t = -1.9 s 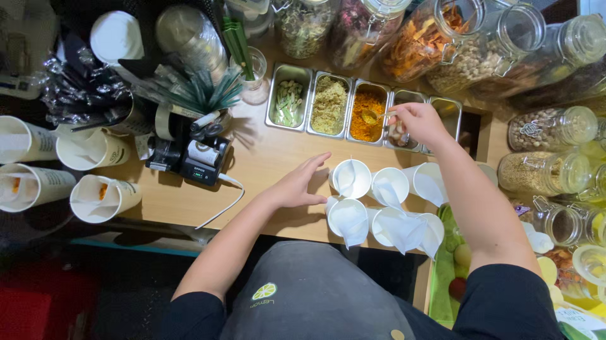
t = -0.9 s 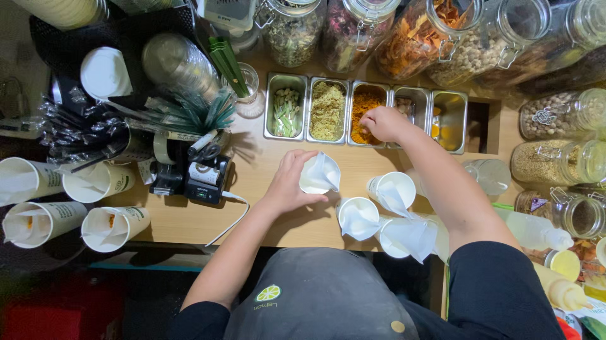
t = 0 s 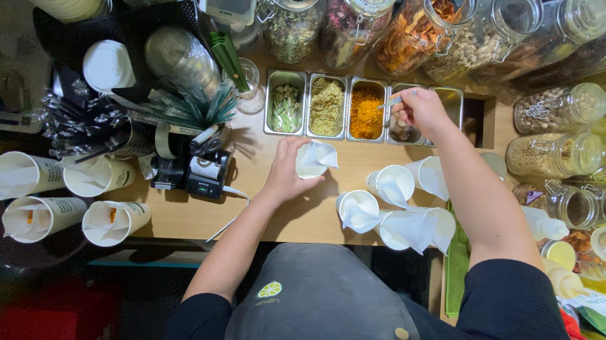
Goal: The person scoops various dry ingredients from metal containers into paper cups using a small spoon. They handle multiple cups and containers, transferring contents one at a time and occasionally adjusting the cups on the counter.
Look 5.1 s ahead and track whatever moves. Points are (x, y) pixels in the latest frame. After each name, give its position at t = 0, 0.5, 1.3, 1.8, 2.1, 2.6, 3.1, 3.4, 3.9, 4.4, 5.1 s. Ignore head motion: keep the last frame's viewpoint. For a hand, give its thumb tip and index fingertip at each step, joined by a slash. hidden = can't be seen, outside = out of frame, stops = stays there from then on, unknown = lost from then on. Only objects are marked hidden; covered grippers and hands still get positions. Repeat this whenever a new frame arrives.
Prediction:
small metal spoon: (390, 104) (384, 107) (411, 93) (423, 87) (421, 93) (418, 101) (426, 90) (442, 71) (394, 104) (404, 108) (432, 95)
white paper cup with filter bag: (314, 160) (330, 131) (363, 113) (361, 133) (356, 134) (349, 143) (347, 143) (345, 134) (354, 123) (366, 118) (325, 125)
left hand: (321, 178)/(307, 138) (342, 153)/(321, 105) (372, 142)/(353, 84) (371, 165)/(353, 109) (364, 162)/(350, 112) (357, 168)/(341, 118) (356, 168)/(339, 119) (357, 153)/(335, 108) (367, 143)/(344, 93) (376, 139)/(352, 90) (339, 147)/(308, 105)
right hand: (399, 87)/(387, 94) (415, 101)/(397, 101) (448, 89)/(431, 84) (431, 90)/(425, 90) (411, 82)/(415, 90) (415, 92)/(410, 97) (431, 73)/(423, 83) (463, 53)/(444, 63) (419, 101)/(403, 100) (433, 110)/(419, 105) (439, 102)/(435, 104)

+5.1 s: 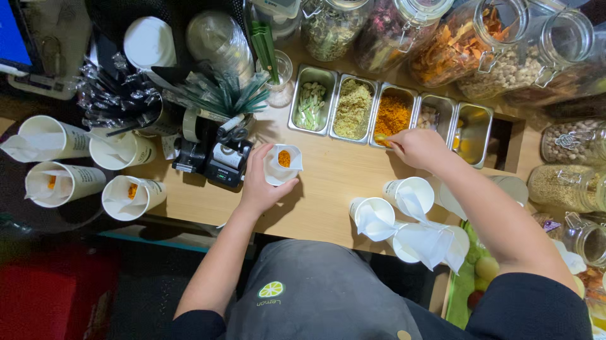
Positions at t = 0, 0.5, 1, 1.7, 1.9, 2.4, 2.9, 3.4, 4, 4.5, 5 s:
small metal spoon: (388, 143) (351, 126) (368, 128) (401, 106) (399, 119) (357, 168) (384, 151) (376, 122) (380, 123) (388, 119) (400, 118)
white paper cup with filter bag: (282, 164) (312, 169) (324, 166) (336, 161) (339, 161) (343, 161) (340, 161) (338, 161) (337, 163) (339, 163) (342, 160)
left hand: (294, 181)/(270, 145) (323, 189)/(303, 147) (333, 184)/(317, 146) (330, 150)/(335, 137) (339, 147)/(341, 140) (343, 144)/(345, 140) (343, 158)/(343, 135) (344, 179)/(336, 141) (344, 180)/(336, 143) (347, 180)/(337, 143) (339, 150)/(340, 144)
right hand: (392, 150)/(391, 150) (366, 131)/(352, 126) (363, 117)/(362, 121) (412, 94)/(401, 99) (419, 112)/(406, 113) (374, 183)/(363, 173) (409, 152)/(396, 149) (385, 124)/(376, 121) (380, 115)/(376, 117) (392, 107)/(387, 113) (420, 111)/(410, 114)

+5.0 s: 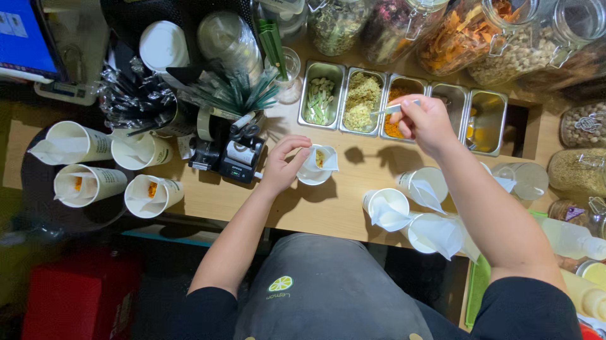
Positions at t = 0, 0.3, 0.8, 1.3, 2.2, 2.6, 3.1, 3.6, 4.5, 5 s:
small metal spoon: (381, 111) (354, 149) (340, 168) (404, 113) (420, 116) (408, 121) (401, 129) (395, 136) (386, 145) (332, 174)
white paper cup with filter bag: (315, 164) (317, 166) (315, 167) (298, 176) (193, 206) stops
white paper cup with filter bag: (387, 208) (387, 208) (387, 208) (387, 208) (387, 208) (386, 213) (321, 171) (314, 168) (327, 165) (329, 162)
left hand: (308, 152)/(309, 145) (314, 146)/(315, 143) (320, 180)/(314, 142) (308, 196)/(292, 154) (240, 227)/(189, 220) (389, 238)/(379, 186) (331, 186)/(309, 151) (308, 190)/(303, 144) (339, 188)/(328, 144) (337, 182)/(329, 143)
right hand: (403, 101)/(391, 106) (377, 144)/(366, 142) (363, 178)/(347, 170) (417, 119)/(411, 114) (428, 113)/(423, 114) (414, 123)/(411, 121) (398, 122)/(396, 123) (396, 132)/(396, 135) (413, 142)/(398, 139) (346, 183)/(337, 176)

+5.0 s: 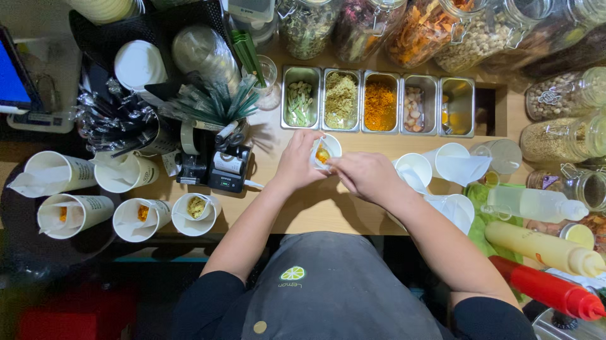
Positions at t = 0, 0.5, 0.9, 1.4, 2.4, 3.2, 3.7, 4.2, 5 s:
small metal spoon: (329, 162) (342, 156) (394, 95) (372, 117) (389, 110) (352, 129) (348, 133) (385, 99) (348, 97)
white paper cup with filter bag: (324, 153) (323, 152) (322, 155) (316, 158) (320, 155) (324, 136) (324, 139) (318, 137) (310, 149)
left hand: (334, 172)/(321, 136) (333, 173)/(320, 135) (337, 181)/(318, 134) (328, 183)/(303, 135) (335, 173)/(316, 134) (338, 149)/(318, 112) (336, 154)/(315, 118) (334, 152)/(312, 116) (324, 165)/(303, 131)
right hand: (343, 169)/(334, 164) (363, 157)/(352, 153) (407, 100)/(399, 96) (378, 116)/(373, 115) (392, 96)/(387, 106) (369, 128)/(360, 122) (372, 132)/(360, 127) (414, 94)/(400, 93) (353, 91)/(351, 93)

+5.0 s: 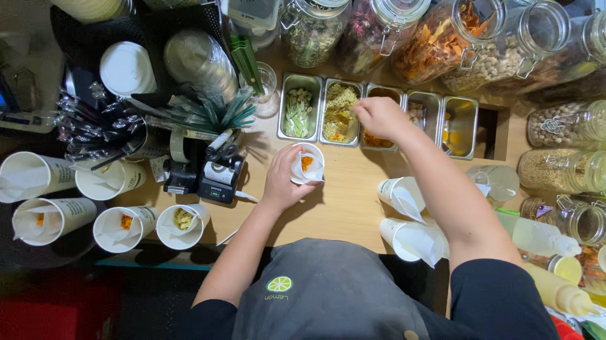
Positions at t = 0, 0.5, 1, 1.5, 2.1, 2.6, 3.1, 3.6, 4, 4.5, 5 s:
small metal spoon: (348, 113) (376, 133) (397, 120) (355, 124) (354, 128) (339, 130) (340, 128) (346, 133) (355, 118) (363, 126) (332, 148)
white paper cup with filter bag: (306, 164) (305, 165) (305, 165) (312, 148) (306, 153) (293, 165) (302, 161) stops
left hand: (319, 183)/(300, 147) (316, 183)/(299, 148) (316, 183)/(299, 147) (323, 164)/(304, 127) (318, 172)/(299, 135) (307, 183)/(285, 151) (315, 180)/(294, 147) (312, 180)/(294, 148) (313, 185)/(293, 146) (299, 151)/(300, 146) (303, 148)/(303, 143)
right hand: (354, 108)/(352, 109) (377, 131)/(375, 132) (407, 104)/(401, 108) (383, 115)/(371, 116) (379, 127)/(368, 123) (347, 130)/(338, 126) (347, 129)/(349, 129) (345, 126)/(342, 129) (358, 103)/(351, 109) (384, 112)/(373, 117) (342, 138)/(334, 139)

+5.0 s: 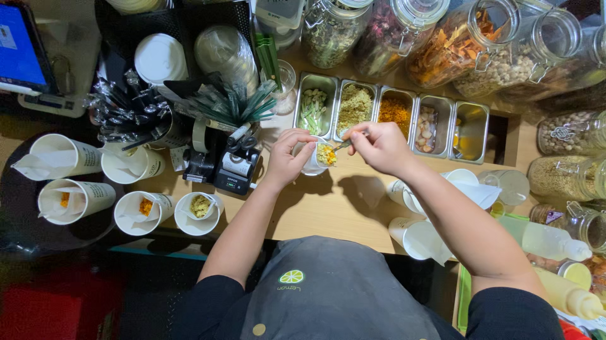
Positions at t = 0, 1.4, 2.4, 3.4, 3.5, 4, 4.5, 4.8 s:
small metal spoon: (342, 145) (352, 131) (371, 114) (345, 149) (348, 147) (370, 116) (356, 128) (365, 114)
white paper cup with filter bag: (314, 157) (315, 161) (317, 158) (321, 147) (321, 146) (305, 152) (291, 159) (293, 158)
left hand: (313, 145)/(314, 140) (324, 174)/(298, 138) (327, 175)/(299, 136) (327, 166)/(311, 128) (327, 165)/(311, 128) (313, 171)/(290, 134) (302, 179)/(272, 144) (303, 176)/(278, 142)
right hand: (352, 135)/(344, 137) (355, 126)/(348, 124) (373, 99)/(365, 107) (366, 160)/(351, 153) (370, 153)/(359, 147) (388, 121)/(380, 117) (355, 128)/(355, 130) (367, 100)/(361, 107)

